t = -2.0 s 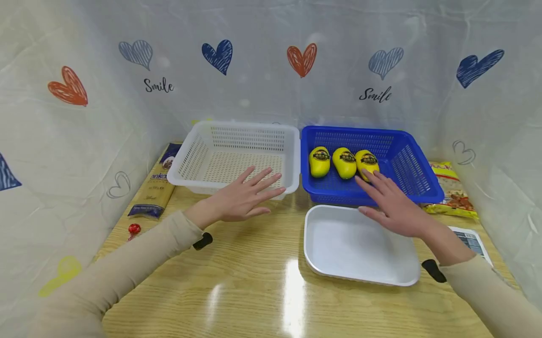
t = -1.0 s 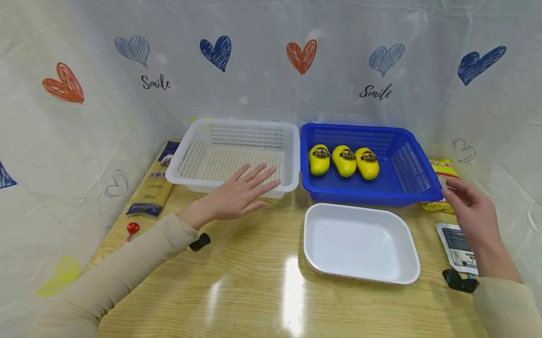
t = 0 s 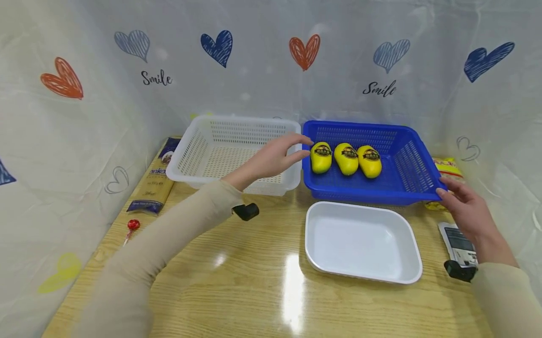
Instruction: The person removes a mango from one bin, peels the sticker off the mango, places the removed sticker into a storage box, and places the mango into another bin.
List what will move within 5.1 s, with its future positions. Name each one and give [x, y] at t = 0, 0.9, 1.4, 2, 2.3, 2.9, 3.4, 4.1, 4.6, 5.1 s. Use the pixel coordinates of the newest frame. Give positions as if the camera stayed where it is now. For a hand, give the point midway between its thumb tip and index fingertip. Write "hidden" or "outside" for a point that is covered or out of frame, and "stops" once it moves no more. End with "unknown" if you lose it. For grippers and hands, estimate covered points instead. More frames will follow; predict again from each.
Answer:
yellow mango: [321, 158] [321, 158] [321, 158] [327, 157] [328, 157] [328, 158] [329, 160] [330, 163] [332, 162] [340, 149]
black and gold sticker: [323, 150] hidden hidden [331, 151] [331, 151] [331, 152] [333, 154] [335, 157] [338, 156] [346, 141]
left hand: [309, 149] [343, 131] unknown

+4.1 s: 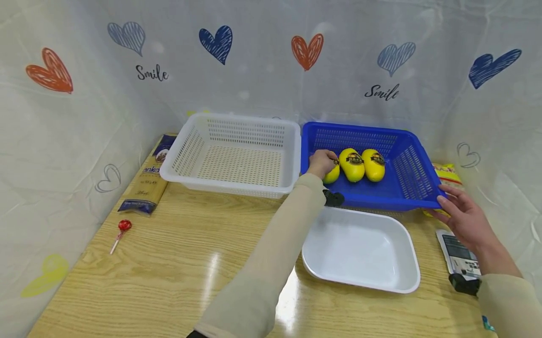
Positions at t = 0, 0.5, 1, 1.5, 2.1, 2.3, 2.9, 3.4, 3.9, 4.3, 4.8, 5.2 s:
yellow mango: [331, 167] [333, 167] [343, 154] [341, 141] [302, 164] [285, 188] [261, 230] [260, 232] [262, 233] stops
black and gold sticker: [335, 161] [338, 159] [347, 144] [344, 132] [305, 158] [287, 182] [264, 224] [263, 225] [266, 228] stops
left hand: [333, 162] [336, 159] [345, 142] [343, 132] [301, 160] [284, 186] [264, 228] [263, 231] [267, 230] [267, 230] [267, 231] [264, 227]
right hand: [438, 192] [438, 192] [437, 192] [437, 192] [438, 192] [438, 192] [438, 191] [438, 192] [437, 191] [438, 179] [341, 193] [287, 214]

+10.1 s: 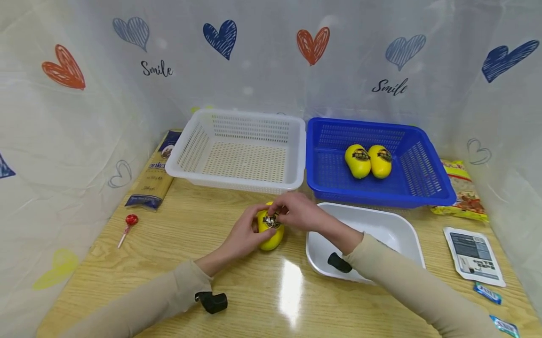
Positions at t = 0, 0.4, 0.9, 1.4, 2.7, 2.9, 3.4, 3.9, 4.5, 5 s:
black and gold sticker: [272, 220] [276, 215] [283, 214] [301, 209] [340, 210] [340, 215] [338, 223] [333, 232] [330, 236] [329, 240]
right hand: [272, 218] [276, 214] [280, 212] [299, 204] [339, 208] [340, 212] [336, 219] [331, 228] [329, 232] [330, 237]

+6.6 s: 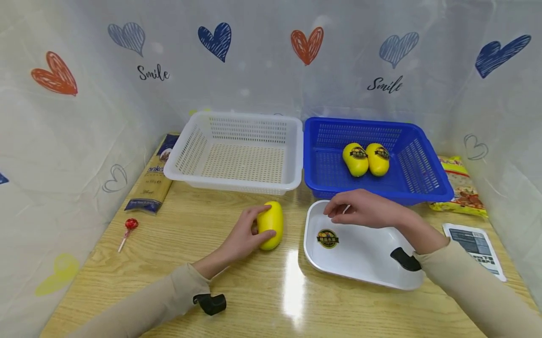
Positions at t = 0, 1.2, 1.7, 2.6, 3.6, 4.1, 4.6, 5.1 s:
yellow mango: [270, 226] [268, 223] [268, 222] [252, 221] [254, 221] [260, 222] [285, 220] [302, 212]
left hand: [271, 220] [169, 161] [170, 164] stops
right hand: [327, 219] [280, 211] [269, 218] [242, 217] [244, 218] [248, 220] [274, 216] [296, 206]

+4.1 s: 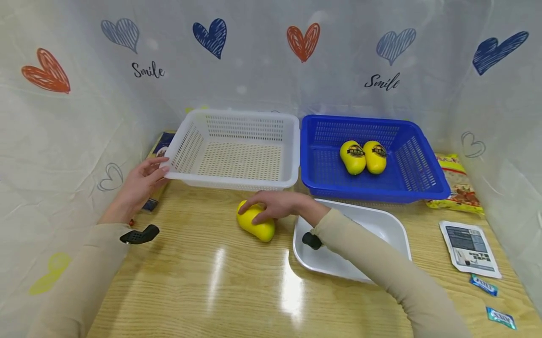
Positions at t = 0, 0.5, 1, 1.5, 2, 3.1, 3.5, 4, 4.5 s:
yellow mango: [256, 221] [280, 220] [297, 211] [286, 181] [246, 132] [248, 139] [250, 141] [252, 154] [250, 156]
right hand: [245, 219] [270, 215] [291, 205] [280, 173] [242, 121] [245, 129] [247, 132] [246, 145] [244, 146]

